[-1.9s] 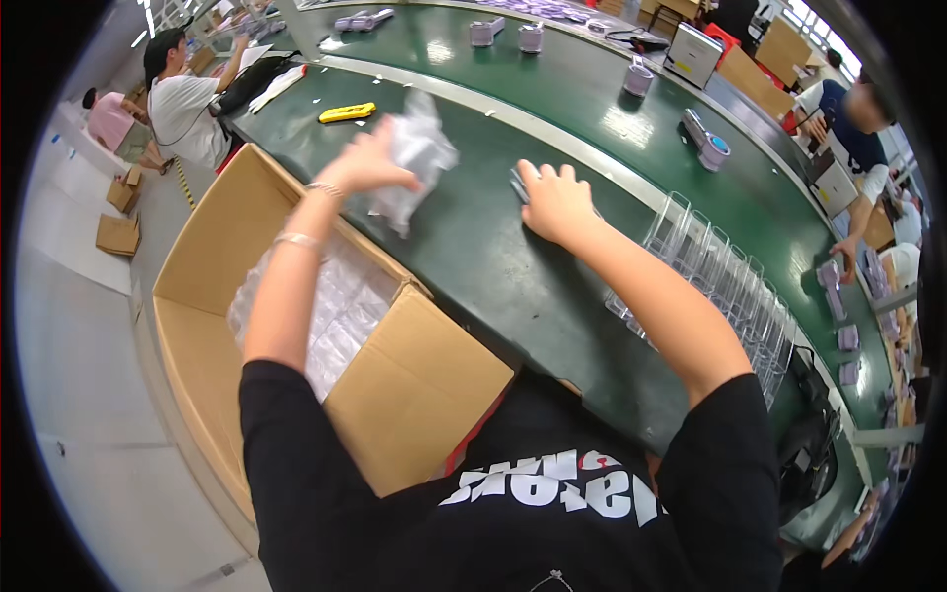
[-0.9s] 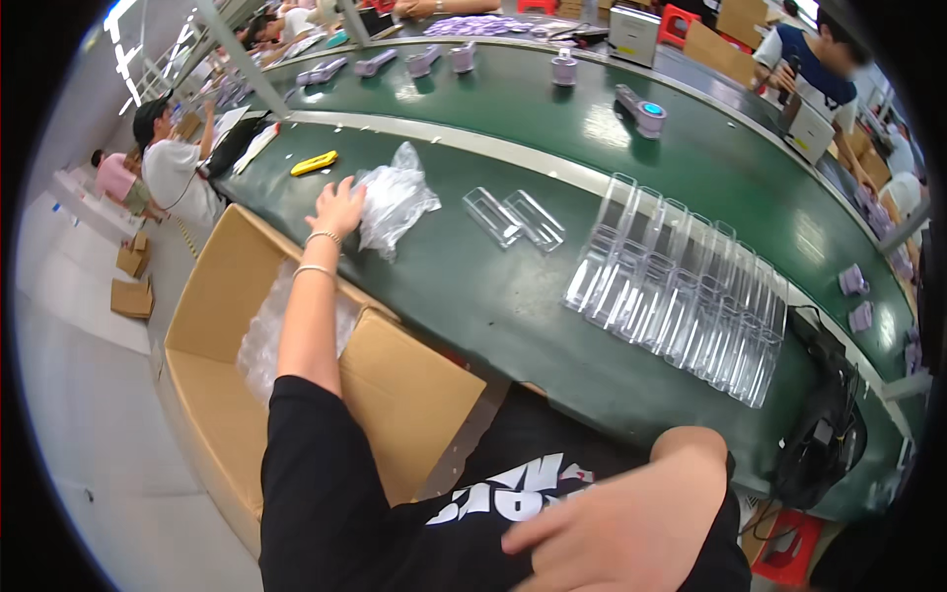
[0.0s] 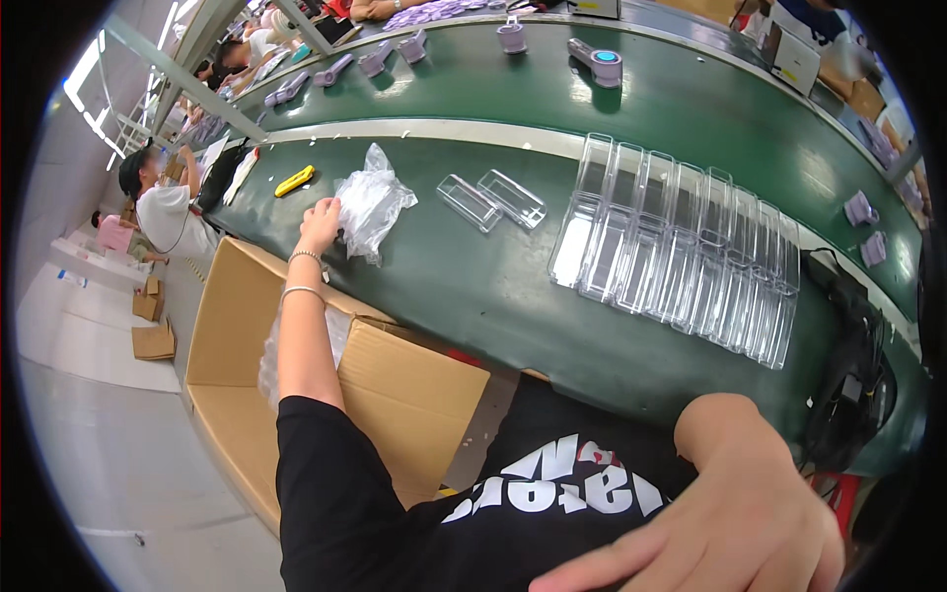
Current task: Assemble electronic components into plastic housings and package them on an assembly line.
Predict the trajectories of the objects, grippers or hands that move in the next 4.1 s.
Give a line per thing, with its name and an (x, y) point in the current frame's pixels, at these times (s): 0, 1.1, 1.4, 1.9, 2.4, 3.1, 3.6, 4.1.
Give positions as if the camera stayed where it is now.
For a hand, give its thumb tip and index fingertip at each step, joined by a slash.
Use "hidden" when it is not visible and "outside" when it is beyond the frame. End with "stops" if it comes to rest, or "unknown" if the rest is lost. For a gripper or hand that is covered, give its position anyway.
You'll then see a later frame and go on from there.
right hand: (755, 584)/(651, 566) outside/(830, 559) (828, 530)/(871, 445) unknown

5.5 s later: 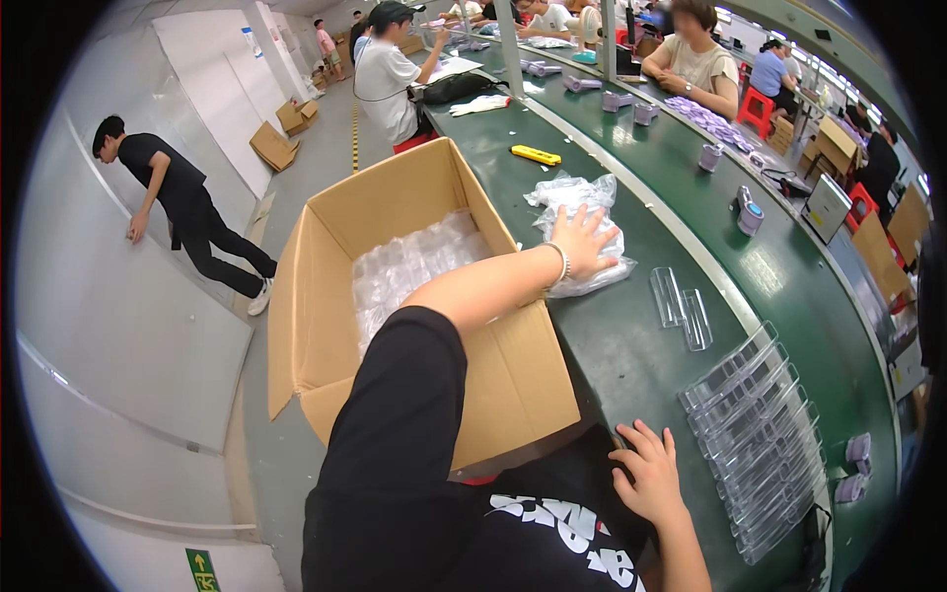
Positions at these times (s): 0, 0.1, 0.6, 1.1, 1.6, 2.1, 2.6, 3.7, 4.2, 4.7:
clear plastic handle cover: (667, 296) (667, 296) (667, 296) (667, 296) (667, 296) (667, 296) (670, 299) (691, 439) (701, 476) (697, 479)
purple handheld fan: (851, 488) (851, 488) (851, 488) (851, 488) (851, 488) (851, 488) (847, 464) (785, 500) (777, 517) (737, 491)
bunch of bagged clear covers: hidden hidden hidden hidden (381, 303) (628, 243) (628, 266) stops
left hand: (615, 261)/(615, 227) (564, 221)/(561, 194) (417, 349)/(382, 348) (418, 355)/(371, 337) (383, 285)/(369, 269) (621, 268)/(632, 190) (672, 305)/(661, 270) (682, 456)/(701, 420) (682, 498)/(700, 455) (696, 504)/(702, 463)
right hand: (618, 472)/(616, 460) (619, 474)/(616, 462) (620, 472)/(618, 462) (621, 473)/(620, 467) (642, 461)/(647, 444) (698, 446)/(709, 427) (839, 480)/(851, 475) (785, 543)/(828, 461) (791, 558)/(816, 468) (766, 494)/(751, 452)

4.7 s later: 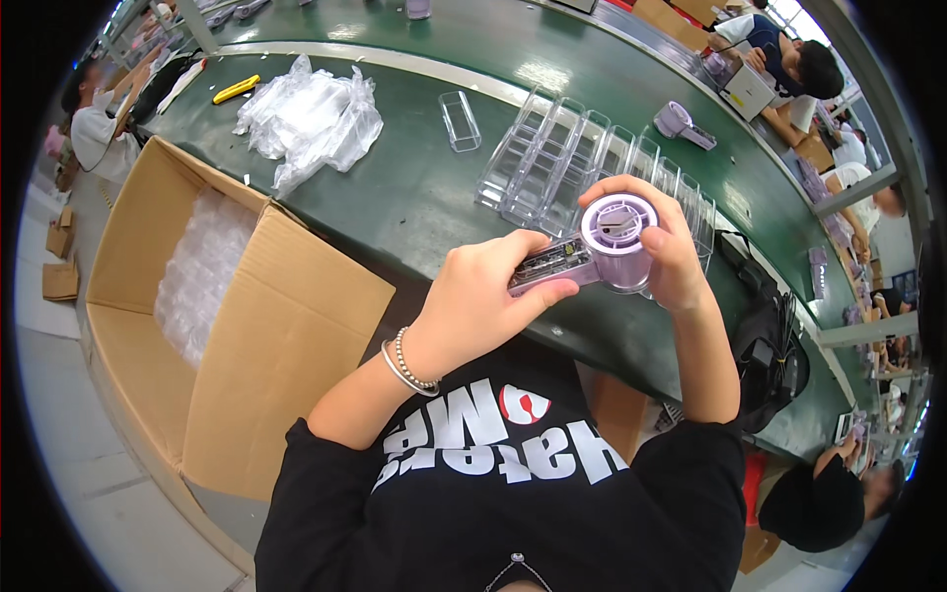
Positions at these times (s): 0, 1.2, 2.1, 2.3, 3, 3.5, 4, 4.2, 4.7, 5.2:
clear plastic handle cover: (459, 121) (472, 134) (492, 70) (485, 72) (494, 113) (512, 101) (514, 102) (513, 103) (510, 112) (503, 122)
purple handheld fan: (599, 249) (594, 75) outside stops
purple handheld fan: (679, 123) (679, 123) (639, 13) outside (509, 58) (528, 70) (528, 70) (529, 71) (538, 78) (535, 77)
left hand: (571, 293)/(542, 248) (480, 114)/(444, 113) (497, 84)/(464, 53) (499, 87)/(478, 57) (486, 69)/(512, 77) (530, 109)/(521, 98) (532, 106)/(526, 99) (530, 107)/(524, 101) (531, 119)/(530, 107) (530, 127)/(530, 111)
right hand: (645, 234)/(591, 203) (582, 67)/(610, 76) (643, 33)/(658, 3) (614, 4)/outside (528, 74)/(510, 4) (516, 52)/(533, 55) (514, 52)/(531, 56) (516, 56)/(535, 56) (532, 57)/(557, 63) (519, 72)/(550, 62)

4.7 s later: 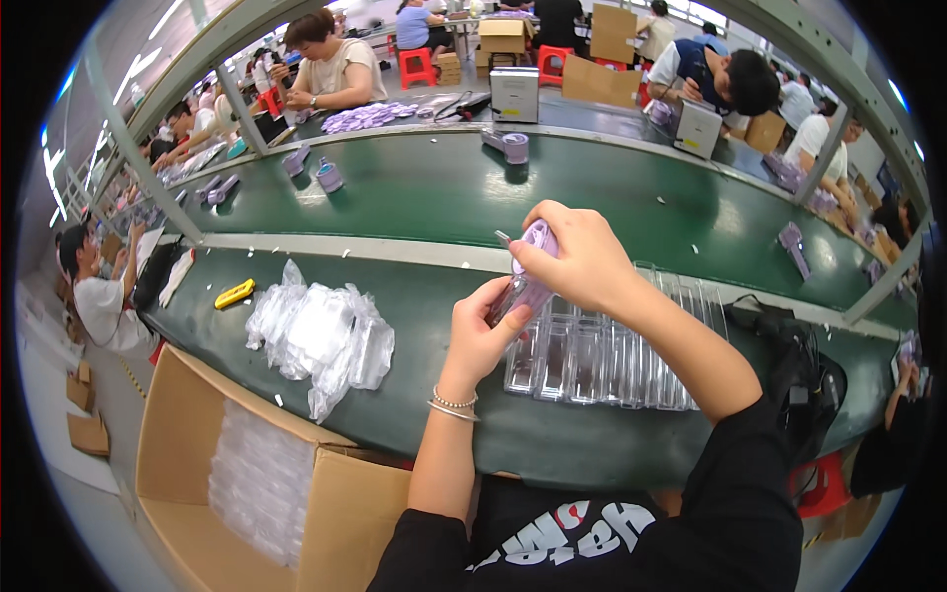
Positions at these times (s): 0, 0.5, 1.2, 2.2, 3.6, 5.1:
clear plastic handle cover: (511, 303) (508, 319) (488, 269) (565, 452) (584, 189) hidden
purple handheld fan: (528, 269) (525, 271) (513, 271) (566, 463) (591, 207) (535, 222)
left hand: (533, 307)/(526, 285) (535, 318)/(528, 294) (472, 278)/(466, 265) (491, 271)/(489, 276) (477, 276)/(473, 278) (326, 357)/(324, 349)
right hand: (517, 249)/(538, 236) (511, 275)/(534, 246) (517, 275)/(546, 221) (576, 479)/(572, 420) (587, 219)/(606, 197) (422, 265)/(443, 267)

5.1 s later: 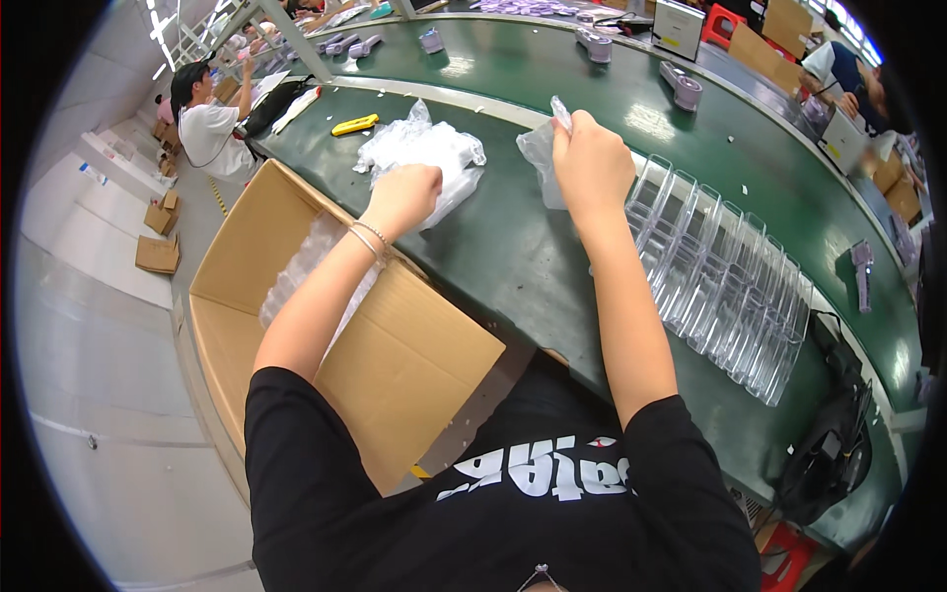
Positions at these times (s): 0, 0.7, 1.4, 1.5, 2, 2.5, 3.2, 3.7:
bundle of empty plastic bags: (546, 155) (549, 156) (560, 191) (562, 197) (532, 231) (530, 208) (531, 237) (539, 205)
left hand: (432, 191)/(432, 184) (482, 129)/(482, 125) (477, 158)/(475, 153) (475, 145)/(473, 143) (486, 97)/(492, 100) (433, 158)/(432, 138) (492, 112)/(493, 117) (458, 176)/(456, 165)
right hand: (554, 128)/(573, 137) (556, 128)/(572, 136) (566, 122)/(583, 134) (567, 114)/(585, 128) (493, 164)/(514, 131) (542, 149)/(550, 146) (502, 158)/(522, 128) (560, 125)/(567, 128)

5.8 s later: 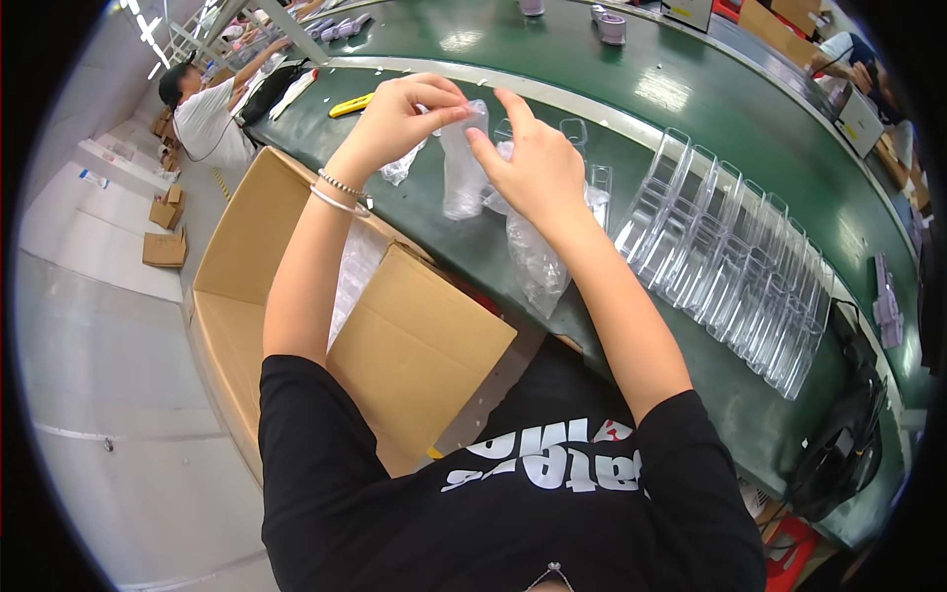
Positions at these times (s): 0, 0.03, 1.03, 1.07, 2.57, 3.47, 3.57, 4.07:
bundle of empty plastic bags: (537, 252) (537, 252) (506, 225) (510, 222) (493, 207) (561, 164) (569, 168) (600, 182)
small clear plastic bag: hidden hidden hidden hidden hidden (415, 94) (416, 85) (438, 43)
left hand: (460, 114)/(461, 112) (466, 108)/(467, 107) (425, 57)/(431, 53) (434, 61)/(444, 60) (417, 118)/(408, 108) (379, 38)/(389, 37) (375, 33)/(388, 32) (357, 15)/(373, 6)
right hand: (487, 139)/(512, 124) (482, 133)/(508, 115) (484, 143)/(501, 123) (491, 135)/(508, 118) (491, 136)/(497, 147) (591, 84)/(597, 102) (601, 86)/(607, 104) (642, 93)/(646, 116)

